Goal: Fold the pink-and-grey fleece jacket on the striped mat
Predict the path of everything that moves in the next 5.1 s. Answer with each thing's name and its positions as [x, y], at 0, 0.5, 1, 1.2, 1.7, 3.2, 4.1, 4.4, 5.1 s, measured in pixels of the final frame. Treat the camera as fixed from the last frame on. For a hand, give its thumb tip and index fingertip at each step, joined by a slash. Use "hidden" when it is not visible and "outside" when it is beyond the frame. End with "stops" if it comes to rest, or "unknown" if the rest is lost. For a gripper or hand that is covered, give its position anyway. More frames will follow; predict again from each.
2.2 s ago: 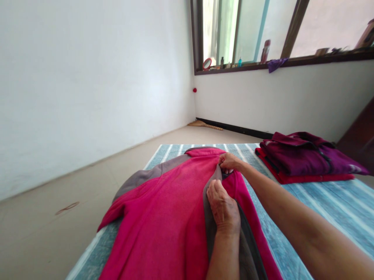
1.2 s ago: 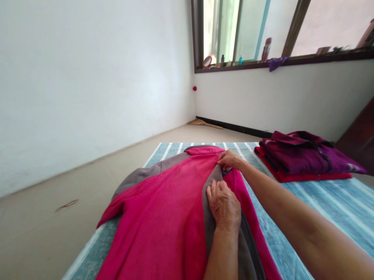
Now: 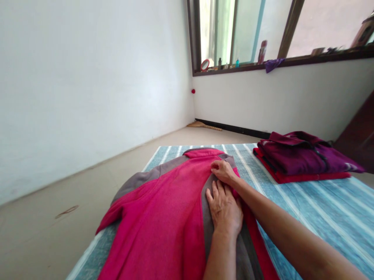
pink-and-grey fleece jacket: [183, 215] [185, 211] [187, 205] [188, 203] [187, 203] [193, 215] [194, 220] stops
left hand: [235, 197]/[226, 182] [231, 196]/[229, 186] [216, 194]/[218, 179] [217, 191]/[214, 176] [218, 184]/[219, 181] [193, 154]/[193, 155] [186, 156]/[189, 154] [187, 158]/[190, 156] unknown
right hand: [213, 170]/[210, 169] [213, 172]/[209, 172] [213, 171]/[208, 170] [212, 170]/[207, 169] [212, 171]/[207, 171] [209, 154]/[203, 152] [211, 158]/[209, 159] stops

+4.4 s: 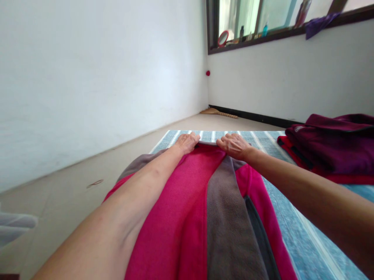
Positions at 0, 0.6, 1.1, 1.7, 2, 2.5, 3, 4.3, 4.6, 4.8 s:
right hand: [222, 145]/[221, 146] [221, 148]/[219, 148] [221, 150]/[219, 151] [231, 140]/[229, 139] unknown

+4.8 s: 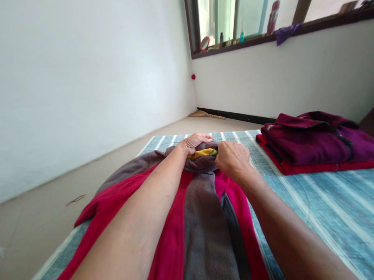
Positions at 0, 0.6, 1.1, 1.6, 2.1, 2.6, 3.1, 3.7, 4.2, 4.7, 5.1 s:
left hand: [215, 143]/[213, 142] [213, 149]/[210, 148] [217, 156]/[209, 160] [217, 149]/[215, 161] [218, 149]/[215, 157] [222, 157]/[220, 160] [222, 171]/[219, 158] [218, 151]/[215, 156] [219, 148]/[216, 147] unknown
right hand: [216, 155]/[220, 153] [221, 153]/[221, 151] [220, 153]/[215, 146] [221, 152]/[214, 149] [220, 154]/[213, 149] [224, 151]/[211, 148] [225, 153]/[217, 156] [228, 144]/[217, 144] [227, 146]/[216, 145] [225, 144]/[213, 142] [220, 141]/[216, 143]

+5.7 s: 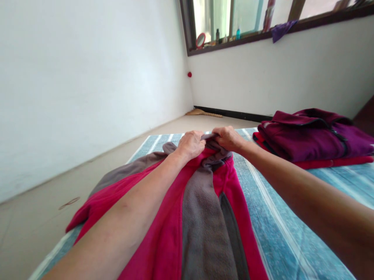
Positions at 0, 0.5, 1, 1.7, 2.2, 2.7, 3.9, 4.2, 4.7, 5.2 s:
pink-and-grey fleece jacket: [176, 213] [177, 214] [176, 213] [177, 213] [177, 213] [176, 216] [176, 220] stops
left hand: [203, 141]/[205, 142] [198, 143]/[203, 138] [214, 141]/[208, 145] [216, 144]/[217, 148] [219, 146]/[218, 147] [200, 156]/[195, 158] [168, 153]/[178, 149] [168, 144]/[170, 140] [164, 144]/[169, 135] [166, 143]/[172, 141]
right hand: [216, 138]/[213, 140] [218, 138]/[214, 140] [219, 140]/[212, 139] [222, 145]/[215, 146] [224, 143]/[206, 141] [226, 143]/[220, 142] [206, 149]/[206, 149] [204, 150]/[204, 150] [173, 146]/[187, 147] [177, 146]/[184, 147]

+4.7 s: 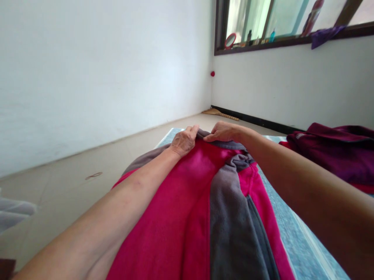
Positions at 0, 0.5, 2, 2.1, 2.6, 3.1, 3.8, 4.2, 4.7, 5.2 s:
left hand: [193, 136]/[198, 128] [195, 135]/[199, 135] [200, 138]/[199, 139] [202, 137]/[200, 140] [200, 145]/[198, 140] [213, 146]/[216, 138] [227, 148]/[222, 149] [234, 153]/[229, 154] [232, 152]/[231, 154] [243, 172]/[241, 159]
right hand: [204, 139]/[217, 142] [207, 140]/[211, 141] [239, 145]/[235, 137] [239, 146]/[235, 137] [242, 148]/[239, 144] [241, 145]/[240, 141] [236, 148]/[235, 149] [236, 156]/[233, 156] [234, 151]/[232, 154] [234, 147]/[234, 150]

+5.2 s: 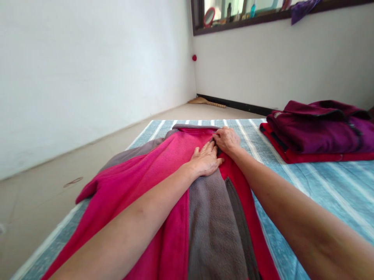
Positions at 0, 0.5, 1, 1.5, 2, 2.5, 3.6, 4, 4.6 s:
pink-and-grey fleece jacket: [180, 204] [180, 207] [173, 220] stops
left hand: [224, 159]/[221, 146] [227, 162]/[221, 146] [231, 149]/[219, 140] [231, 152]/[218, 141] [246, 197]/[230, 177] [247, 228]/[224, 193] [248, 208]/[228, 181] [255, 252]/[229, 206] outside/[238, 224]
right hand: [214, 135]/[215, 138] [213, 141]/[214, 145] outside outside unknown

